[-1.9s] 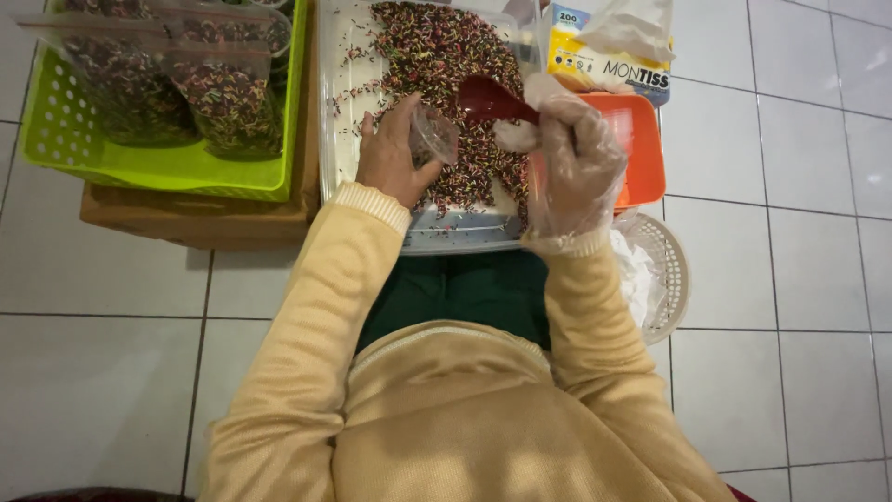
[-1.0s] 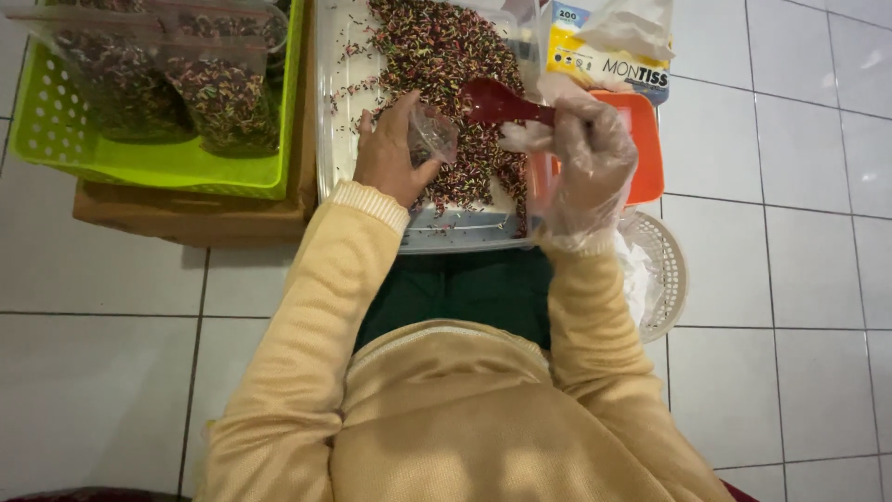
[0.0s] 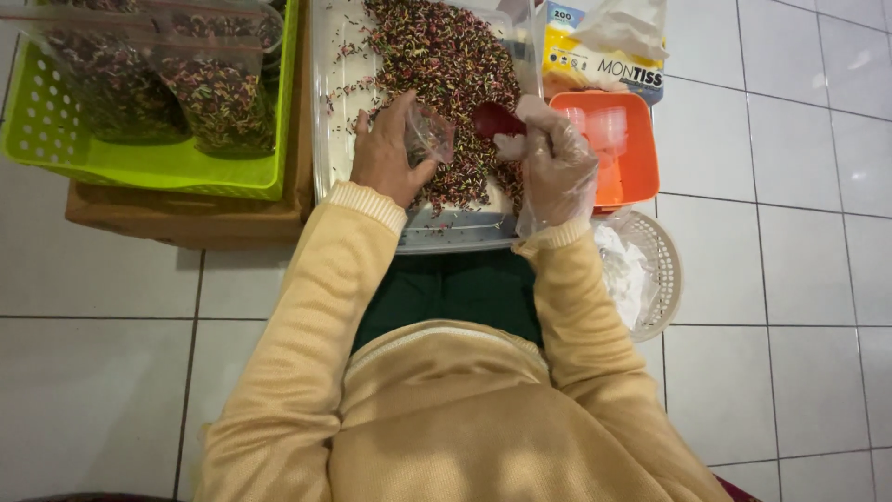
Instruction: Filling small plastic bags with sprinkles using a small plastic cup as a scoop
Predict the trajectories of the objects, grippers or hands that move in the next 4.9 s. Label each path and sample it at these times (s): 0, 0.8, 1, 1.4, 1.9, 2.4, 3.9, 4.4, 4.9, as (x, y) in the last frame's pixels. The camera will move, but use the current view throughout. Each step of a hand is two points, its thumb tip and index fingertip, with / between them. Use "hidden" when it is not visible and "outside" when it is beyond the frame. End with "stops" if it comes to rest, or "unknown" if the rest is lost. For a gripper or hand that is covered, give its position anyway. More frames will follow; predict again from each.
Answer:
dark red plastic spoon: (499, 123) (479, 111) (495, 108) (499, 128) (495, 120) (505, 150) (500, 115) (493, 109) (483, 91)
small clear plastic cup: (429, 135) (428, 136) (426, 137) (424, 140) (425, 137) (424, 138) (411, 137) stops
left hand: (439, 161)/(411, 96) (438, 165)/(410, 97) (437, 164)/(410, 96) (435, 169)/(410, 100) (432, 168)/(411, 102) (433, 167)/(410, 100) (427, 160)/(393, 97) (420, 158)/(387, 95) (422, 154)/(386, 88)
right hand: (542, 125)/(527, 127) (544, 122)/(533, 122) (550, 121)/(539, 114) (543, 116)/(533, 144) (552, 129)/(541, 129) (548, 138)/(535, 136) (541, 116)/(529, 109) (535, 115)/(527, 109) (521, 112)/(510, 105)

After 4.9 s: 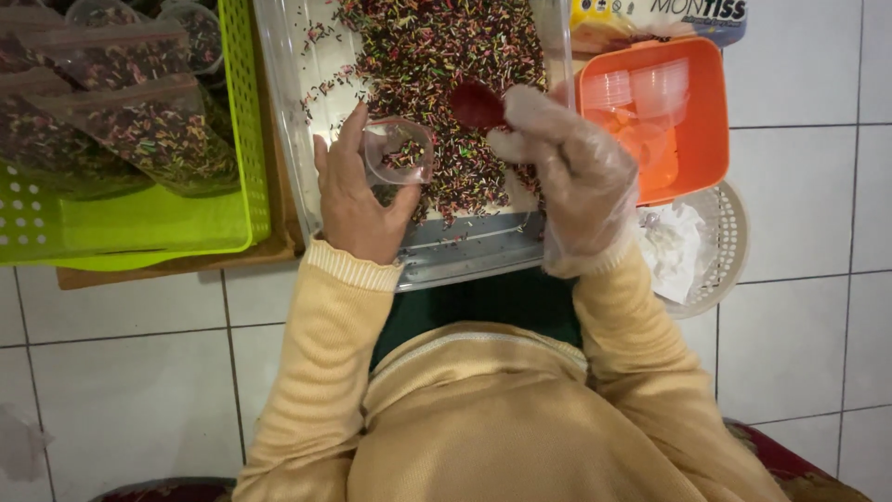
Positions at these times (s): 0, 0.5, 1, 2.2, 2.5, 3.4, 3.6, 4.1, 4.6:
dark red plastic spoon: (481, 107) (515, 101) (501, 125) (514, 196) (510, 194) (521, 151) (506, 186) (523, 185) (516, 173)
small clear plastic cup: (399, 153) (398, 151) (399, 153) (417, 157) (417, 156) (407, 153) (413, 169) (410, 191) (413, 182)
left hand: (419, 171)/(358, 105) (417, 173)/(358, 105) (416, 172)/(361, 116) (423, 178)/(410, 148) (420, 178)/(406, 148) (384, 181)/(387, 165) (392, 198)/(389, 180) (380, 207)/(374, 183) (379, 189)/(384, 179)
right hand: (536, 130)/(520, 125) (565, 117)/(555, 115) (558, 126)/(542, 131) (562, 184)/(544, 173) (553, 173)/(534, 174) (565, 156)/(546, 144) (550, 185)/(532, 173) (566, 189)/(550, 170) (560, 176)/(539, 168)

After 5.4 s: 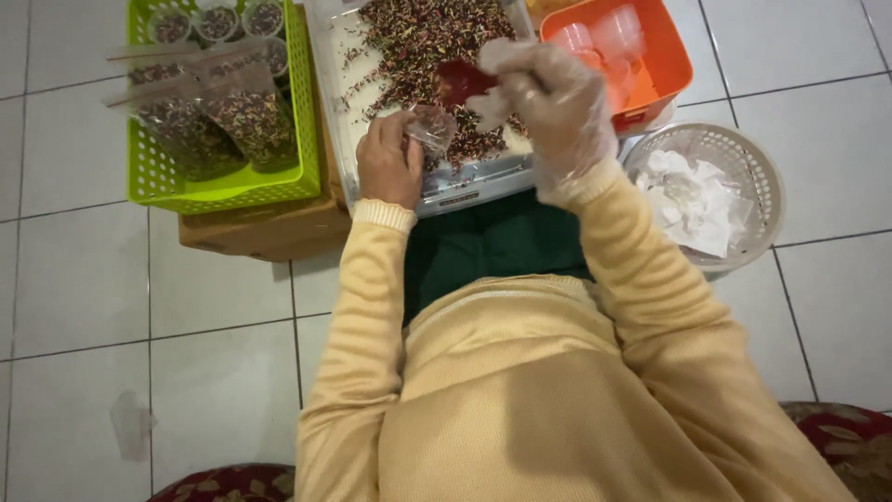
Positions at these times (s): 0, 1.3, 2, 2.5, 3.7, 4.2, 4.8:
dark red plastic spoon: (464, 81) (486, 79) (484, 81) (487, 87) (485, 82) (479, 97) (445, 100)
right hand: (515, 69)/(498, 74) (532, 59)/(517, 69) (536, 58)/(526, 72) (528, 72)/(513, 82) (528, 61)/(511, 76) (516, 98)/(509, 69) (500, 72)/(490, 87)

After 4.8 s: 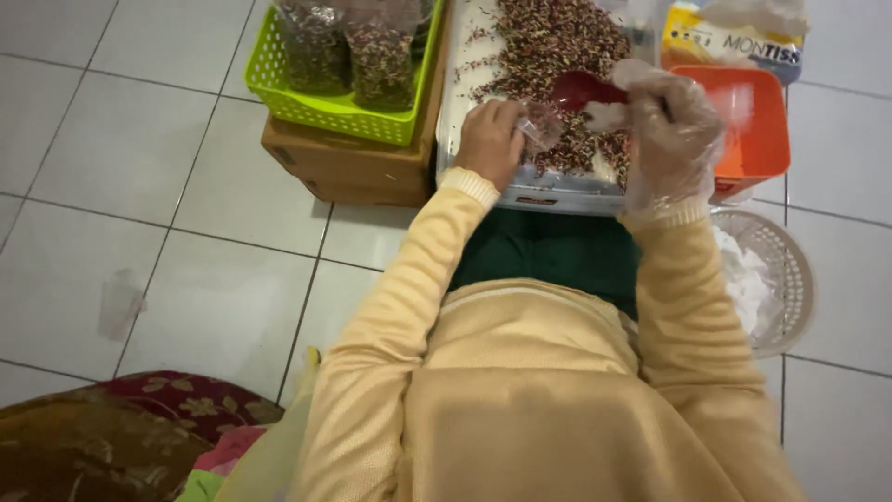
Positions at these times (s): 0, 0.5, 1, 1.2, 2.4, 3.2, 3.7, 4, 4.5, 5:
dark red plastic spoon: (585, 92) (595, 104) (593, 94) (580, 102) (625, 67) (612, 52) (604, 74) (592, 67) (600, 48) (617, 128)
right hand: (650, 83)/(634, 94) (637, 88)/(622, 98) (656, 86)/(639, 103) (636, 96)/(623, 105) (661, 75)/(653, 59) (654, 59)/(648, 55) (664, 81)/(670, 75) (640, 73)/(649, 69) (651, 88)/(641, 60) (662, 118)/(653, 130)

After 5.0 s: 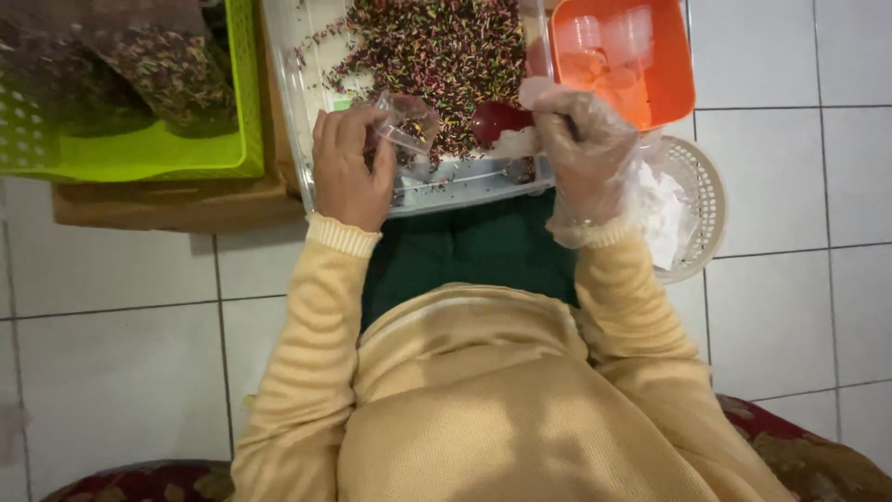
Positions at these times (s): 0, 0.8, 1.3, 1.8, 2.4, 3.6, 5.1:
dark red plastic spoon: (500, 123) (501, 119) (514, 111) (494, 115) (469, 117) (502, 101) (477, 109)
right hand: (549, 102)/(541, 120) (569, 100)/(554, 126) (561, 88)/(547, 113) (542, 73)/(527, 65) (514, 115)/(512, 113) (546, 83)/(528, 86) (534, 105)/(514, 109)

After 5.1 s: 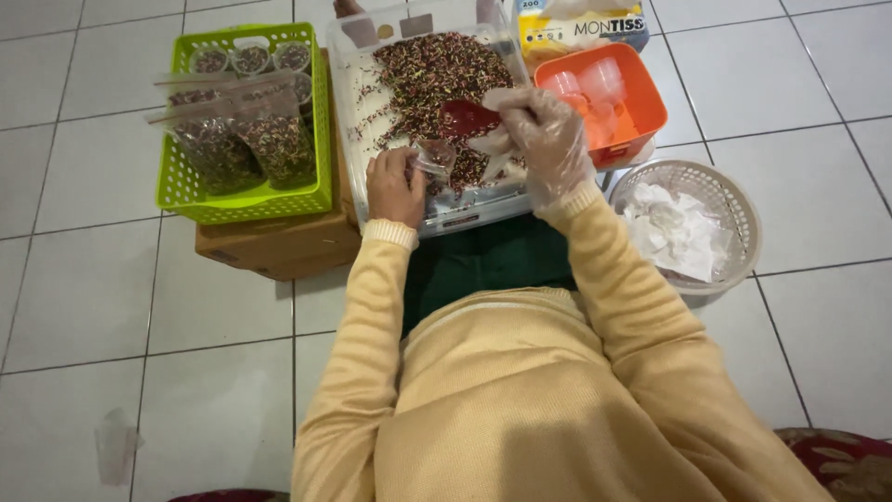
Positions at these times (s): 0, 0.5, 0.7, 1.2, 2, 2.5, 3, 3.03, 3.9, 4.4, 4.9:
dark red plastic spoon: (471, 117) (494, 125) (493, 129) (478, 125) (482, 133) (479, 132) (441, 124) (444, 123) (476, 129) (446, 123) (483, 120)
right hand: (510, 108)/(497, 113) (518, 119)/(504, 112) (514, 123)/(502, 121) (512, 107)/(499, 123) (507, 119)/(498, 121) (509, 110)/(500, 122) (487, 121)/(472, 123) (487, 117)/(474, 117) (510, 113)/(497, 118) (491, 121)/(483, 127) (488, 135)/(488, 117)

